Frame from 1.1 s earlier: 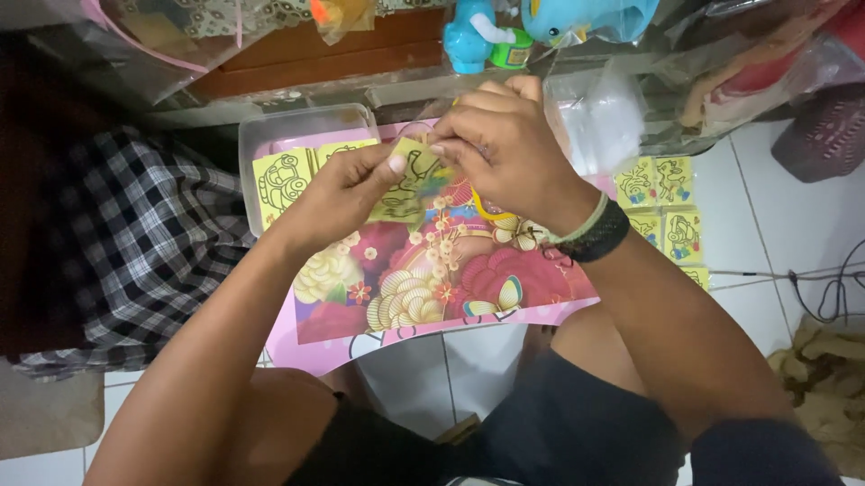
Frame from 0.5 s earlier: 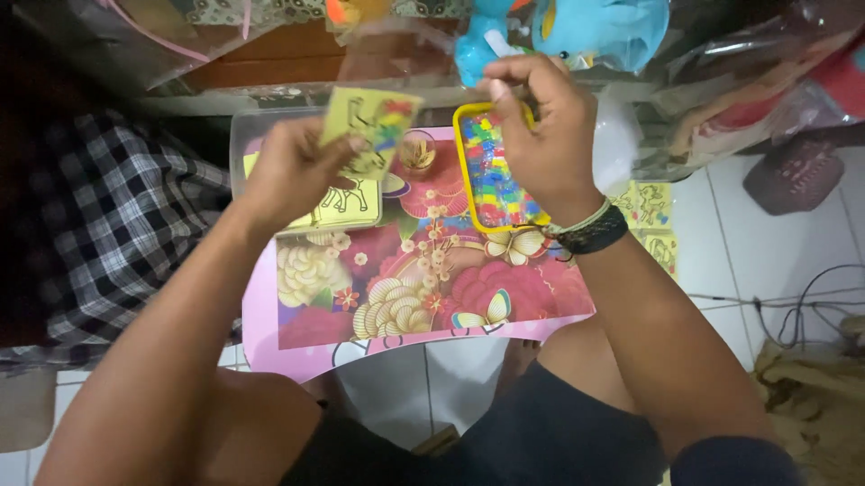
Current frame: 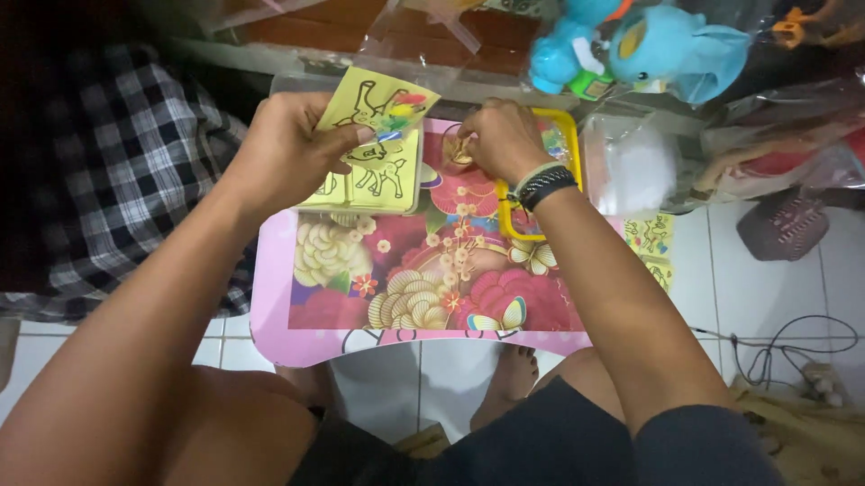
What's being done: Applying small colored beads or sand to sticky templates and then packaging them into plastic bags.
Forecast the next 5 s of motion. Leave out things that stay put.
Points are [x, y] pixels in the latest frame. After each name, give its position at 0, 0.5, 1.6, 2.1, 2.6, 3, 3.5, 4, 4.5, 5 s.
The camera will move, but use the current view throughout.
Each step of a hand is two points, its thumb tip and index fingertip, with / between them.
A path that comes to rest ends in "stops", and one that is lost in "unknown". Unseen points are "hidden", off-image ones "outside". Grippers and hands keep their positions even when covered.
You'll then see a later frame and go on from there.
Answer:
clear plastic bag with yellow deer template and colored packets: [377, 112] [373, 102] [477, 214] [489, 216] [500, 216] [495, 224] [497, 205] [485, 205] [476, 202] [473, 193]
left hand: [365, 138]/[365, 126] [357, 135]/[362, 130] [452, 226]/[444, 228] [466, 225]/[465, 223] [473, 237]/[483, 193] [469, 184]/[476, 181] [469, 159]/[446, 69] [465, 170]/[486, 147] [464, 194]/[470, 148] [451, 180]/[451, 167]
right hand: [470, 145]/[463, 143] [499, 119]/[496, 118] [533, 204]/[541, 201] [542, 188]/[535, 185] [551, 193]/[559, 196] [519, 206]/[535, 187] [540, 158]/[531, 159] [528, 153]/[542, 117] [504, 184]/[506, 157] [504, 173]/[506, 175]

